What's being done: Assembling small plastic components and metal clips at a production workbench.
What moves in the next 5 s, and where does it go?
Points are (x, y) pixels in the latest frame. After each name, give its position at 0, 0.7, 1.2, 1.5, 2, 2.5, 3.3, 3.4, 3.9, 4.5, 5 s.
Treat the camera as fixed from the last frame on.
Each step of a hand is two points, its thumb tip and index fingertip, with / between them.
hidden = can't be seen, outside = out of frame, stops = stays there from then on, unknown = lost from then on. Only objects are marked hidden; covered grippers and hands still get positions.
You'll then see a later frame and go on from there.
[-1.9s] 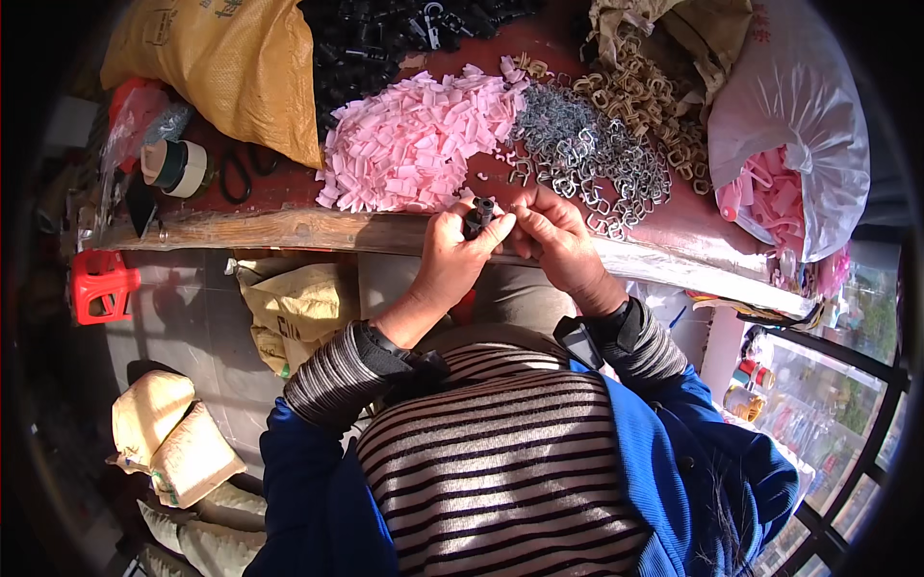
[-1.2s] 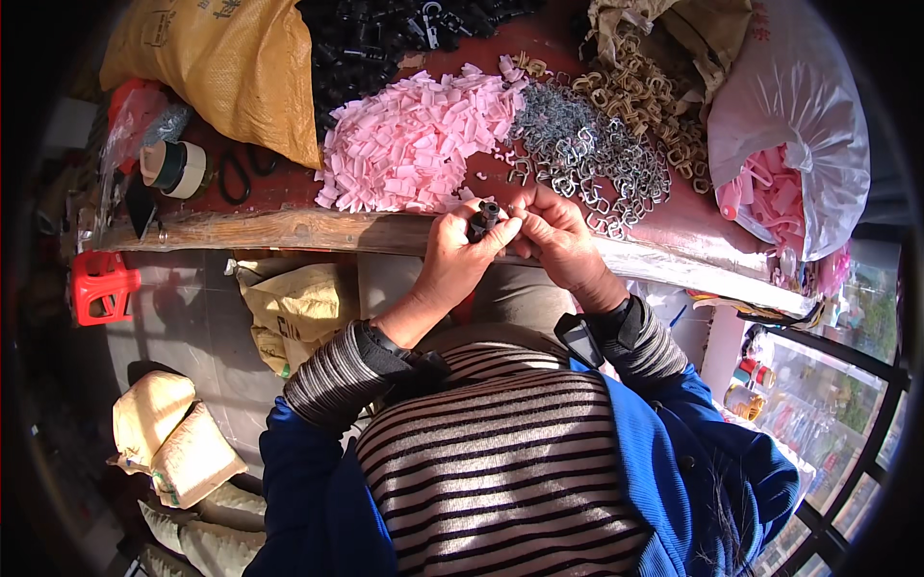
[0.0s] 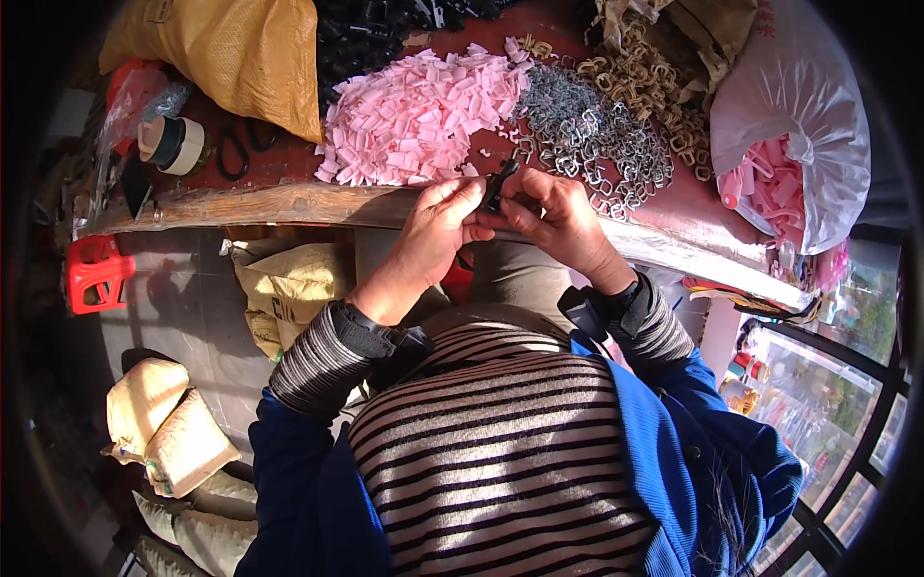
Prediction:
black plastic clip body: (498, 186) (515, 188) (508, 194) (514, 193) (517, 198) (498, 191) (497, 191) (498, 190) (497, 194) (502, 201) (515, 212)
left hand: (475, 181)/(494, 181) (501, 202)/(522, 200) (492, 194)/(512, 193) (490, 192)/(515, 191) (496, 197)/(520, 196) (478, 189)/(497, 192) (478, 190)/(495, 191) (483, 193)/(499, 194) (479, 197)/(496, 195) (482, 200)/(498, 196) (494, 214)/(511, 210)
right hand: (507, 207)/(512, 198) (520, 223)/(520, 214) (523, 202)/(522, 194) (532, 191)/(528, 179) (532, 204)/(535, 191) (519, 245)/(514, 223) (512, 257)/(496, 230) (510, 258)/(493, 230) (509, 259)/(490, 233) (534, 245)/(521, 218) (532, 214)/(537, 186)

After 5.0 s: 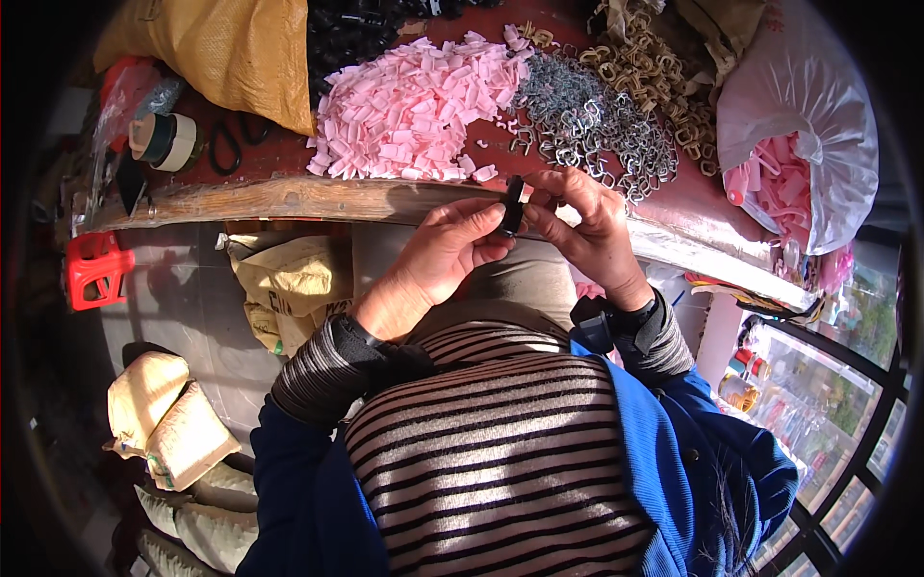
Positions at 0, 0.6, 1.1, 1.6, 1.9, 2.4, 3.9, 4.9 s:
right hand: (530, 209)/(535, 179) (531, 219)/(533, 180) (522, 229)/(518, 197) (519, 231)/(512, 199) (516, 229)/(509, 200) (513, 229)/(504, 190) (513, 221)/(513, 199) (523, 214)/(523, 194)

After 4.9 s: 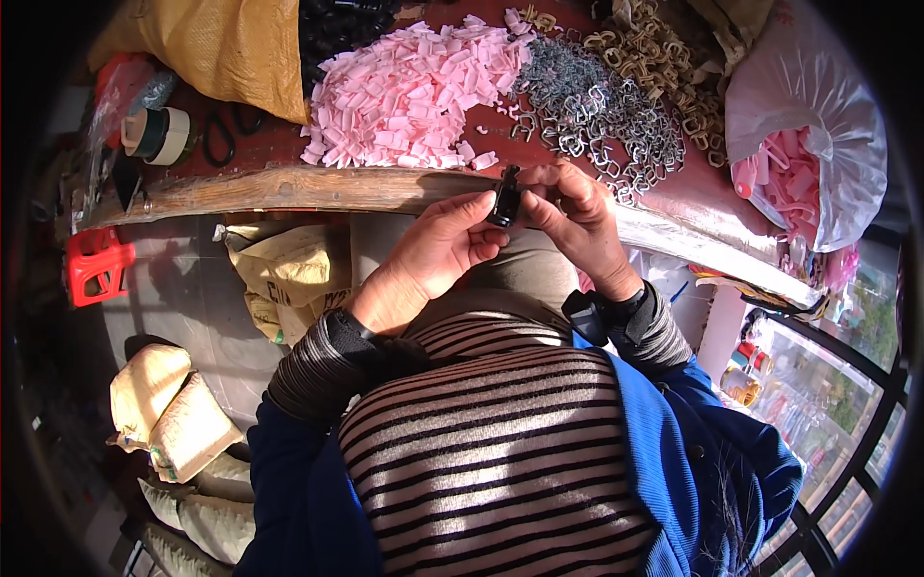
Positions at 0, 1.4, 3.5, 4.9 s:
right hand: (524, 202)/(525, 182) (515, 214)/(519, 174) (509, 225)/(511, 196) (507, 226)/(510, 199)

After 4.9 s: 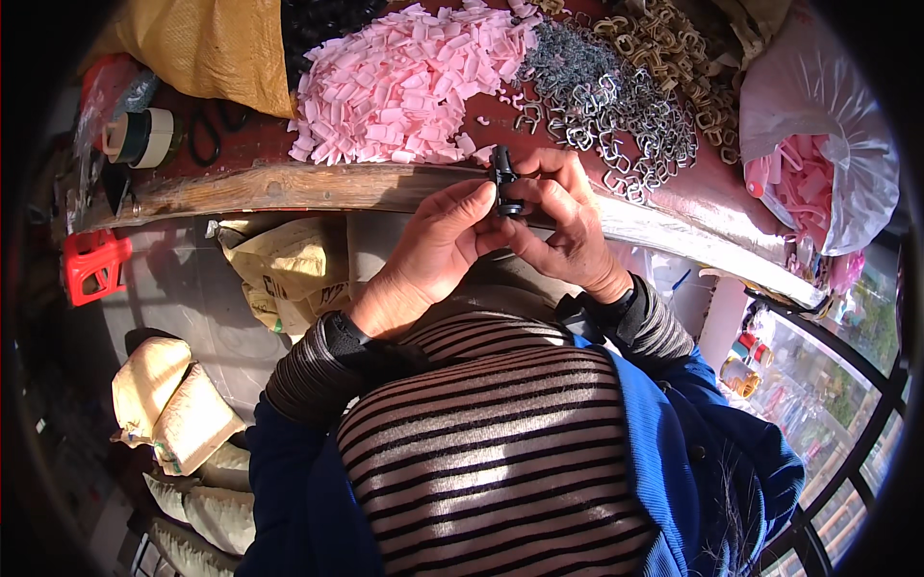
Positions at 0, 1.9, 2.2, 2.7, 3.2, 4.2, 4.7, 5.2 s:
black plastic clip body: (505, 182) (504, 182) (506, 186) (512, 187) (499, 139) (540, 148) (549, 148) (541, 144)
silver U-shaped metal spring clip: hidden hidden hidden hidden hidden (603, 160) (569, 167) (565, 173)
left hand: (480, 189)/(504, 184) (475, 184)/(501, 181) (477, 188)/(498, 184) (488, 187)/(511, 187) (477, 137)/(507, 141) (520, 148)/(544, 158) (529, 148)/(556, 148) (523, 155)/(543, 148)
right hand: (510, 226)/(514, 197) (512, 246)/(509, 201) (517, 250)/(509, 205) (554, 211)/(554, 171) (638, 139)/(646, 113) (613, 156)/(604, 143) (574, 169)/(564, 147) (576, 176)/(573, 173)

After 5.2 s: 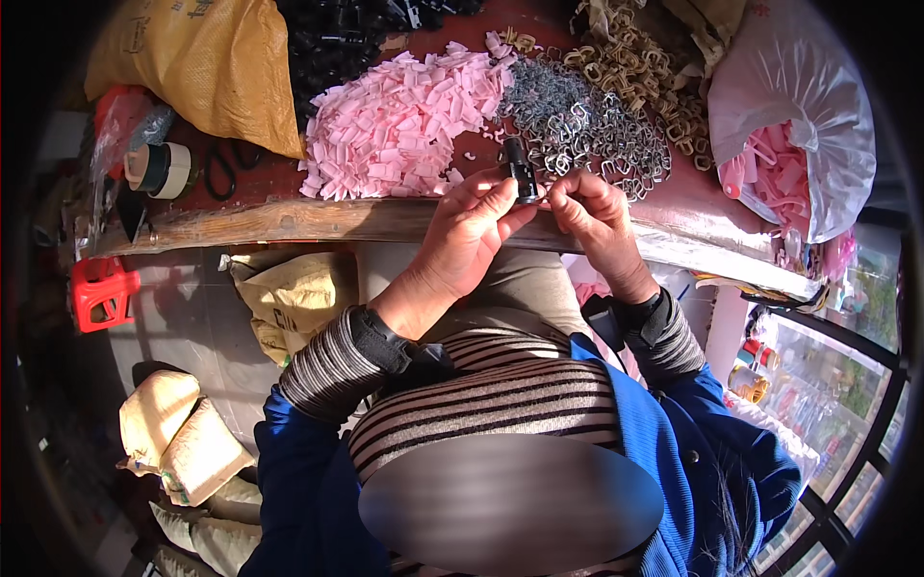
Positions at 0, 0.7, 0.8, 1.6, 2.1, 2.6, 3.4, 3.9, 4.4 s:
black plastic clip body: (520, 172) (510, 185) (512, 186) (504, 185) (500, 191) (489, 183) (481, 189) (499, 196) (508, 205)
silver U-shaped metal spring clip: (544, 196) (539, 192) (538, 193) (534, 196) (530, 202) (540, 193) (531, 194) (524, 195) (523, 207)
left hand: (504, 183)/(521, 176) (494, 193)/(509, 191) (497, 194)/(512, 191) (488, 190)/(505, 187) (482, 194)/(501, 193) (470, 187)/(491, 190) (460, 194)/(481, 197) (482, 202)/(499, 199) (488, 217)/(505, 207)
right hand: (555, 198)/(552, 196) (551, 197)/(552, 203) (550, 196)/(551, 202) (547, 201)/(550, 209) (538, 202)/(541, 207) (538, 205)/(544, 204) (535, 198)/(535, 188) (545, 192)/(536, 197) (541, 205)/(535, 210)

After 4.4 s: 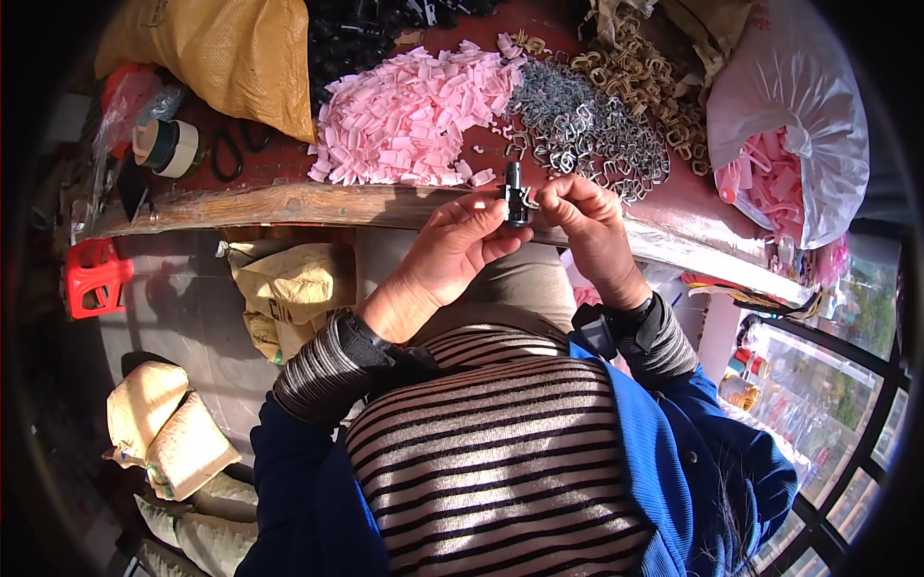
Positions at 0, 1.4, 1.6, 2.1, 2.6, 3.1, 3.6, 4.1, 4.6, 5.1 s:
left hand: (495, 207)/(512, 198) (481, 194)/(504, 193) (485, 195)/(507, 188) (494, 200)/(514, 191) (496, 200)/(516, 190) unknown
right hand: (547, 197)/(541, 202) (541, 209)/(542, 213) (540, 207)/(542, 211) (531, 208)/(538, 210) (529, 211)/(539, 212) (527, 214)/(536, 214) (530, 211)/(537, 213) stops

